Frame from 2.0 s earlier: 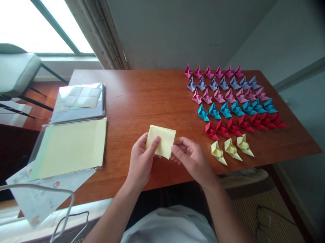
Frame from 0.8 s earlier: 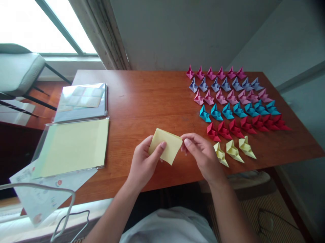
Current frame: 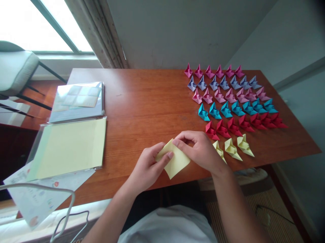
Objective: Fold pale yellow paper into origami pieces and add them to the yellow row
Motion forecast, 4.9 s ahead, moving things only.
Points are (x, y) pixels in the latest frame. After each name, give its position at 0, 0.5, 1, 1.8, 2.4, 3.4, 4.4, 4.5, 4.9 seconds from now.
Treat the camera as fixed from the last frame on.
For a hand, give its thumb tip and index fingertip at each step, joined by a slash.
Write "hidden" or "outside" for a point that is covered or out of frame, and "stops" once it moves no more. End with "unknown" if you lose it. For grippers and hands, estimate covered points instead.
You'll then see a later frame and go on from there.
folded pale yellow paper: (173, 158) (168, 153) (166, 152) (172, 156) (173, 143) (165, 152) stops
left hand: (176, 154)/(168, 163) (170, 149)/(164, 158) (169, 147)/(163, 156) (167, 150)/(168, 156) (177, 155)/(175, 157) (158, 156)/(165, 149) (161, 157)/(168, 146) (160, 158)/(168, 147) (165, 156)/(165, 152)
right hand: (173, 141)/(173, 148) (172, 142)/(176, 151) (174, 144)/(176, 152) (174, 142)/(174, 145) (179, 128)/(177, 132) (174, 146)/(172, 147) (173, 155)/(168, 156) (173, 155)/(168, 156) (172, 148)/(167, 152)

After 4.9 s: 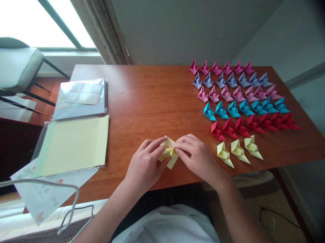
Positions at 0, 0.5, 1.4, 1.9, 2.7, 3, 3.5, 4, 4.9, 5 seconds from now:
left hand: (168, 156)/(169, 151) (166, 152)/(169, 153) (162, 147)/(165, 136) (162, 146)/(165, 137) (175, 166)/(174, 149) (176, 168)/(173, 150) (192, 190)/(175, 150) (189, 188)/(180, 151) (183, 187)/(173, 152) (180, 188)/(168, 152)
right hand: (176, 149)/(171, 152) (181, 149)/(176, 150) (173, 143)/(177, 146) (174, 143)/(177, 147) (173, 141)/(176, 145) (169, 136)/(174, 139) (169, 136)/(175, 139) (171, 136)/(175, 140) (179, 148)/(179, 150) (179, 147)/(179, 150)

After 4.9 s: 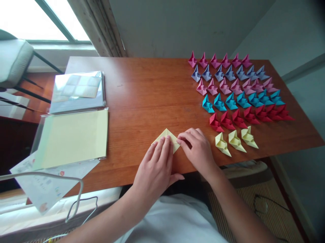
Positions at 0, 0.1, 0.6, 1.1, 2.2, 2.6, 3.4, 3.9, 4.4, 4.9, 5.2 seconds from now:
folded pale yellow paper: (167, 142) (167, 144) (166, 145) (167, 143) (166, 141) (168, 142) (168, 141) (167, 135) stops
left hand: (182, 176)/(172, 143) (179, 177)/(168, 144) (164, 171)/(152, 142) (167, 162)/(167, 147) (159, 134)/(158, 128) (161, 134)/(162, 127) (157, 150)/(167, 142) (164, 139)/(165, 141) (161, 136)/(164, 127) (162, 135)/(164, 127) (162, 141)/(166, 129)
right hand: (178, 139)/(178, 142) (178, 139)/(178, 142) (178, 139)/(178, 142) (173, 143)/(180, 143) (192, 148)/(178, 143) (183, 144)/(172, 140) (180, 145)/(173, 142) (177, 136)/(174, 141) stops

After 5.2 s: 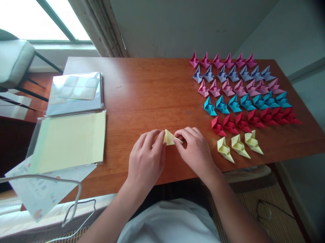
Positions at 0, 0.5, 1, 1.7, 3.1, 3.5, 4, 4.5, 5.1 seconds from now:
folded pale yellow paper: (168, 138) (167, 138) (166, 138) (166, 139) (166, 139) (168, 139) (174, 150) (173, 148) (174, 145)
left hand: (162, 145)/(166, 133) (176, 161)/(174, 140) (177, 162)/(173, 140) (192, 176)/(178, 142) (159, 154)/(161, 138) (165, 145)/(168, 129) (171, 146)/(168, 134) (169, 141)/(167, 141) (169, 143)/(166, 140)
right hand: (176, 138)/(175, 140) (175, 138)/(176, 140) (169, 129)/(167, 131) (169, 129)/(169, 132) (180, 145)/(176, 139) (181, 143)/(180, 143) (187, 148)/(183, 146) (179, 152)/(176, 141) (180, 152)/(175, 143)

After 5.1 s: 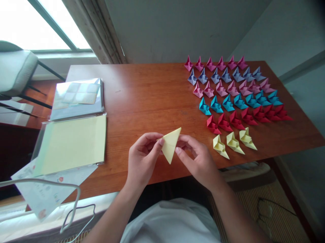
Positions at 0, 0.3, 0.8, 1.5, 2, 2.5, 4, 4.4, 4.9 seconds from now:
folded pale yellow paper: (170, 143) (170, 143) (176, 146) (177, 142) (172, 144) (163, 148) (172, 148) (173, 148) (178, 145)
left hand: (166, 141)/(163, 139) (166, 140)/(163, 139) (169, 143)/(170, 140) (167, 150)/(164, 131) (170, 152)/(173, 136) (160, 147)/(169, 137) (166, 149)/(174, 136) (176, 154)/(168, 129) (182, 156)/(177, 155)
right hand: (176, 149)/(171, 141) (177, 149)/(172, 141) (179, 149)/(174, 146) (185, 143)/(177, 141) (178, 148)/(169, 138) (172, 154)/(162, 143) (184, 152)/(172, 144) (185, 144)/(181, 134) (182, 140)/(181, 141)

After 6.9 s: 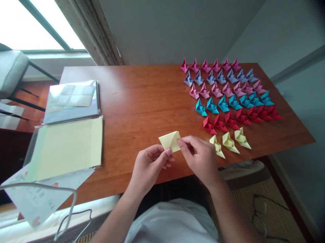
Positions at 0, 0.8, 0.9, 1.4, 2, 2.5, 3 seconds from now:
folded pale yellow paper: (171, 142) (173, 144) (174, 145) (173, 149) (174, 152) (172, 150) (171, 149)
left hand: (174, 150)/(172, 158) (178, 152)/(174, 161) (180, 154)/(176, 161) (180, 154)/(176, 159) (171, 149)/(173, 160) (180, 155)/(175, 159) (178, 152)/(176, 156)
right hand: (180, 142)/(181, 150) (173, 137)/(173, 140) (174, 136)/(173, 142) (172, 138)/(173, 146) (171, 141)/(173, 149) (171, 139)/(172, 148) (170, 139)/(171, 147)

